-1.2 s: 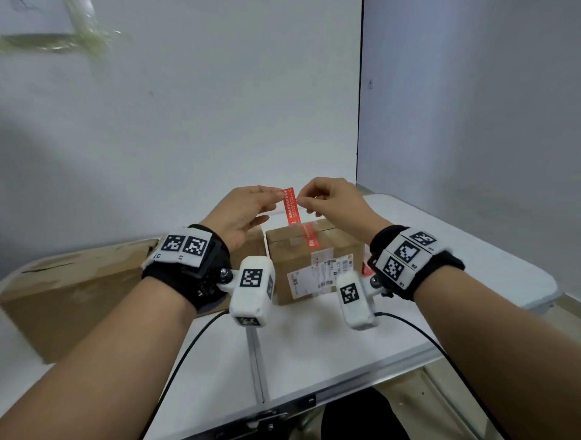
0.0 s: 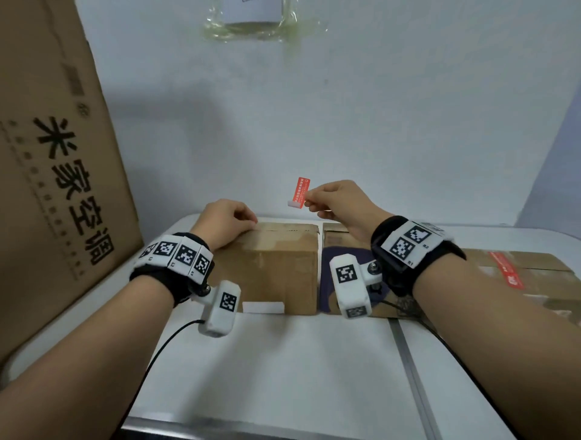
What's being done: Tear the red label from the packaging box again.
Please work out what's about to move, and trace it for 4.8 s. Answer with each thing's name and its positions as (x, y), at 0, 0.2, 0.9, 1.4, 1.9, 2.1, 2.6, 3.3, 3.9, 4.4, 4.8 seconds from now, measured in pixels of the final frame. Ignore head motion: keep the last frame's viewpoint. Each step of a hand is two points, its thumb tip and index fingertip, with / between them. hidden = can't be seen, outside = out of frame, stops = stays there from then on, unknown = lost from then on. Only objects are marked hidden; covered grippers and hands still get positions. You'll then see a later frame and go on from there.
small red label sticker: (300, 192) (286, 198) (278, 203) (283, 204) (274, 210) (270, 214) (268, 220) (269, 227) (269, 229) (269, 233) (268, 235)
left hand: (255, 223)/(258, 222) (252, 228)/(253, 230) (258, 229)/(261, 222) (255, 226)/(263, 224) (255, 225)/(264, 213) (262, 228)/(264, 218) (262, 229)/(264, 226) (263, 237)/(262, 233) (261, 237)/(264, 233) (257, 240)/(264, 240) (256, 239)/(263, 241)
right hand: (309, 194)/(305, 200) (293, 200)/(291, 206) (286, 207)/(281, 211) (293, 209)/(286, 211) (280, 215)/(278, 219) (275, 219)/(278, 223) (269, 226)/(278, 227) (261, 229)/(277, 233) (263, 231)/(277, 234) (268, 234)/(280, 231) (274, 226)/(287, 225)

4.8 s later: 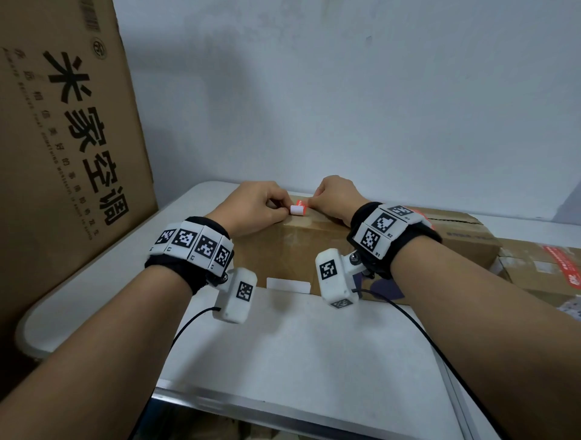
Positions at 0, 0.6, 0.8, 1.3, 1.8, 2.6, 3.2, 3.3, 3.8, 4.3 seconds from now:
left hand: (286, 211)/(293, 213) (276, 200)/(298, 202) (281, 200)/(304, 199) (276, 202)/(291, 205) (271, 211)/(293, 205) (275, 211)/(294, 206) (278, 211)/(301, 208) (274, 213)/(300, 213) (268, 221)/(293, 217) (267, 210)/(288, 218)
right hand: (303, 198)/(317, 198) (321, 199)/(313, 202) (321, 201)/(314, 202) (321, 200)/(315, 202) (320, 210)/(299, 207) (319, 222)/(294, 226) (327, 222)/(309, 226) (327, 222)/(310, 225) (327, 221)/(312, 223) (326, 220)/(307, 221)

